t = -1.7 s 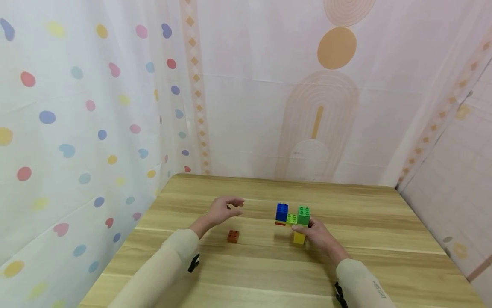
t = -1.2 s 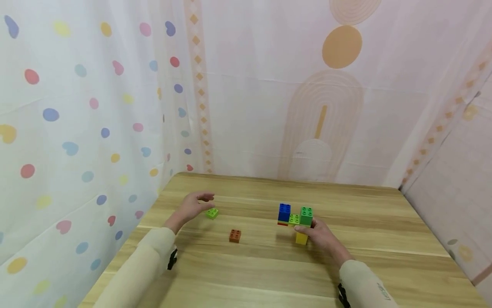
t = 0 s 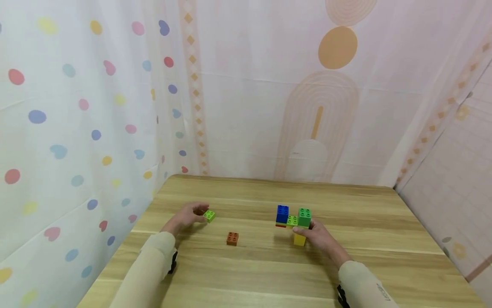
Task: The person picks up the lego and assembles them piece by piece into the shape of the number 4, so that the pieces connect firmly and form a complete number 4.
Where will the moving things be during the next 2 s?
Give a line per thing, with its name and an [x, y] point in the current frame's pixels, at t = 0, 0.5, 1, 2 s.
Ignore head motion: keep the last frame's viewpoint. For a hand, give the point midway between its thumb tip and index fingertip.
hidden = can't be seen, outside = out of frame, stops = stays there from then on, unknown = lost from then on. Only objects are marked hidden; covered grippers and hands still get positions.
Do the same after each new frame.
lime green lego brick: [209, 216] [211, 217] [212, 216] [246, 188]
left hand: [198, 212] [200, 215] [201, 215] [234, 188]

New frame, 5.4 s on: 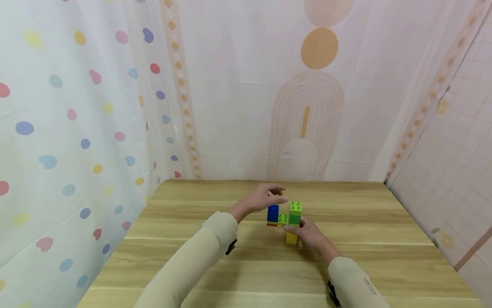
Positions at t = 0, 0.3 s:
left hand: [275, 194] [262, 187]

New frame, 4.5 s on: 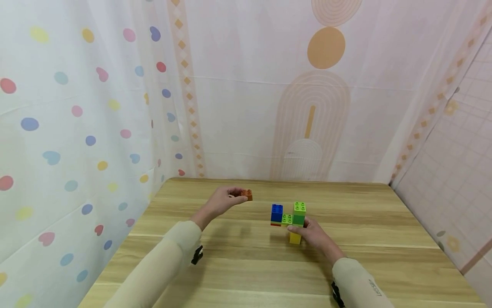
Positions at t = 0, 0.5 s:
brown lego brick: [247, 195] [262, 192]
left hand: [237, 195] [250, 192]

